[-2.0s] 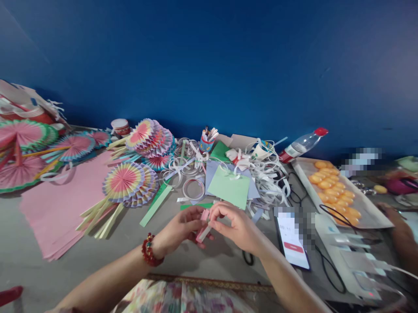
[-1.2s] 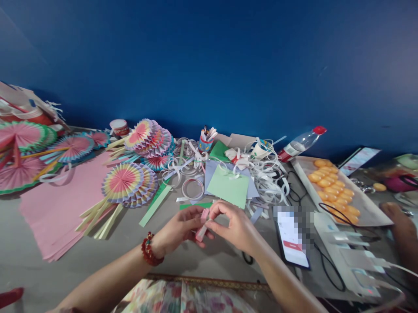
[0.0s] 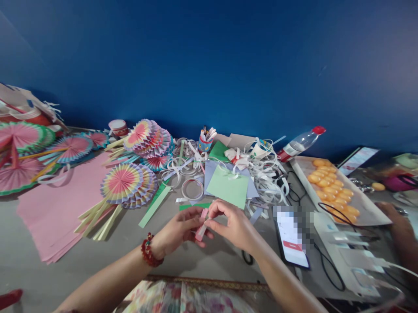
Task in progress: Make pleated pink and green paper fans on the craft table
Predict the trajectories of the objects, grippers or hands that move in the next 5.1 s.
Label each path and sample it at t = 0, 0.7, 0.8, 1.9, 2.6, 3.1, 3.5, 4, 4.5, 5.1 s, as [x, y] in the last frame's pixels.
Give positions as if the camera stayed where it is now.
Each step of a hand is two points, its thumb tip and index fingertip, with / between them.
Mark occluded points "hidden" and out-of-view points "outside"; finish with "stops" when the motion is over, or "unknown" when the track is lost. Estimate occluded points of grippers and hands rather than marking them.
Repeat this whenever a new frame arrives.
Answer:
pink and green pleated paper fan: [202, 225] [202, 225] [202, 225] [201, 222] [201, 218] [202, 221] [201, 223] [203, 224] [205, 220] [204, 214]
left hand: [207, 217]/[211, 215] [206, 218]/[212, 215] [206, 217]/[211, 216] [207, 228]/[209, 209] [207, 229]/[210, 209] [209, 232]/[212, 213] [206, 227]/[210, 212] [207, 229]/[207, 206] [207, 229]/[210, 230] [203, 222]/[206, 217]
right hand: [208, 220]/[213, 220] [207, 219]/[210, 219] [207, 219]/[210, 219] [206, 219]/[208, 220] [208, 220]/[207, 210] [205, 221]/[203, 210] [206, 219]/[205, 210] [205, 227]/[206, 203] [208, 219]/[209, 205] [211, 208]/[210, 199]

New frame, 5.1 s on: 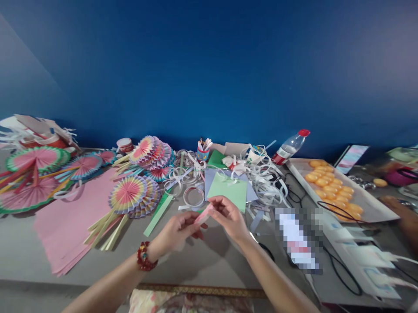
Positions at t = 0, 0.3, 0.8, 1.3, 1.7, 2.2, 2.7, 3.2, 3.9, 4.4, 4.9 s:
pink and green pleated paper fan: [204, 216] [205, 208] [205, 211] [206, 213] [206, 212] [199, 202] [198, 206] stops
left hand: [203, 222]/[207, 219] [203, 211]/[207, 209] [201, 216]/[205, 212] [200, 218]/[206, 219] [201, 222]/[203, 220] [195, 212]/[195, 212] [199, 217]/[200, 219] [201, 219]/[202, 219] stops
right hand: [210, 208]/[209, 201] [213, 199]/[211, 195] [210, 205]/[210, 199] [211, 205]/[210, 200] [212, 206]/[211, 196] [205, 221]/[199, 218] [204, 219]/[201, 218] stops

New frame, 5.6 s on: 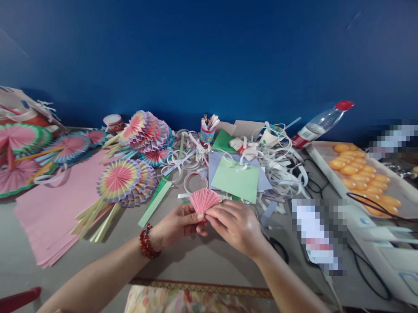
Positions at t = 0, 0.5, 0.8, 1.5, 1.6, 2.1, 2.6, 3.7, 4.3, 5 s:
pink and green pleated paper fan: [204, 201] [203, 201] [204, 201] [204, 198] [205, 197] [203, 195] [204, 196] [207, 205] [209, 208] [208, 200]
white tape backing strip: hidden hidden hidden [214, 213] [218, 212] [236, 185] hidden hidden hidden hidden
left hand: [205, 215]/[209, 217] [205, 213]/[208, 216] [205, 214]/[208, 217] [203, 209]/[204, 212] [201, 208]/[202, 211] [198, 205]/[198, 209] [198, 204]/[196, 209] [202, 216]/[203, 212] [203, 213]/[203, 211] [193, 198]/[194, 192]
right hand: [210, 215]/[207, 216] [209, 215]/[206, 214] [212, 215]/[209, 217] [220, 215]/[221, 221] [226, 213]/[226, 219] [244, 189]/[246, 197] [234, 190]/[227, 190] [224, 220]/[218, 193] [225, 213]/[219, 182] [222, 201]/[220, 182]

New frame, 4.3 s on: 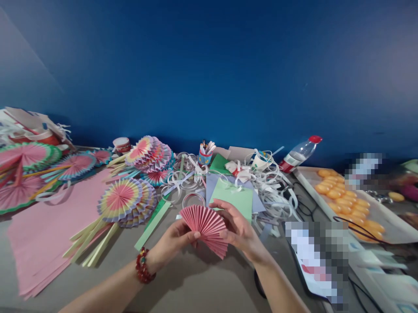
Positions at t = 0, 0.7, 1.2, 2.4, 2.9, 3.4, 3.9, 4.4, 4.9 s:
pink and green pleated paper fan: [207, 228] [206, 219] [202, 220] [202, 230] [198, 213] [196, 211] [205, 232] [208, 212] [210, 210]
left hand: [201, 232]/[201, 231] [193, 217]/[193, 212] [203, 253]/[200, 218] [195, 221]/[198, 217] [181, 207]/[181, 203] [177, 204]/[176, 202] [195, 222]/[198, 214] [192, 216]/[192, 210] [198, 221]/[198, 217]
right hand: [222, 231]/[216, 202] [218, 221]/[216, 202] [205, 244]/[211, 213] [217, 218]/[214, 207] [217, 215]/[217, 217] [211, 219]/[213, 223] [209, 228]/[207, 218] [221, 211]/[221, 209] [224, 208]/[224, 208]

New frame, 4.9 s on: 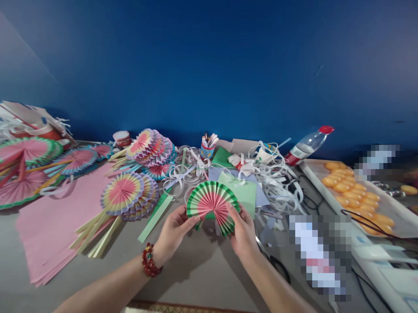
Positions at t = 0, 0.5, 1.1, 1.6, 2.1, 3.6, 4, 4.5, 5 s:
pink and green pleated paper fan: [212, 204] [212, 208] [213, 207] [212, 207] [206, 210] [139, 215] [128, 194] [120, 191] [120, 191]
left hand: [200, 215]/[200, 211] [206, 224]/[203, 217] [205, 224]/[202, 211] [199, 215]/[199, 213] [191, 207]/[192, 200] [109, 219]/[111, 215] [124, 186]/[129, 183] [193, 163]/[191, 156] unknown
right hand: [227, 203]/[227, 203] [227, 203]/[226, 202] [226, 203]/[226, 201] [226, 204]/[224, 202] [227, 205]/[222, 200] [212, 215]/[209, 217] [211, 213]/[208, 217] stops

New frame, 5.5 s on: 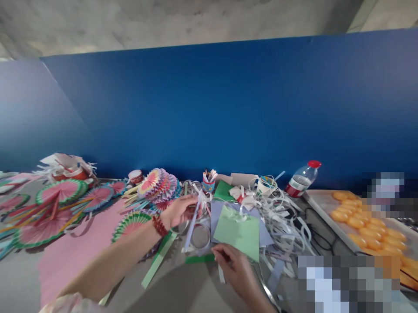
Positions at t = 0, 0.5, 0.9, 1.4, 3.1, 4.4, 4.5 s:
folded lavender paper strip: [193, 223] [209, 260] [215, 255] [213, 267] [198, 219] [186, 212] [186, 212]
lavender paper sheet: [216, 214] [216, 214] [216, 214] [216, 214] [295, 192] [132, 290] [140, 285]
dark green paper strip: [200, 258] [200, 258] [200, 258] [200, 258] [200, 258] [202, 221] [201, 221]
left hand: [200, 198]/[201, 205] [209, 252]/[212, 261] [212, 262]/[214, 273] [198, 276]/[208, 270] [188, 222]/[189, 222] [117, 266]/[118, 277] [127, 260]/[131, 267]
right hand: [216, 251]/[212, 255] [217, 256]/[214, 254] [220, 252]/[224, 260] [218, 260]/[215, 260] [353, 183]/[352, 193] [195, 232]/[190, 231] [198, 250]/[192, 244]

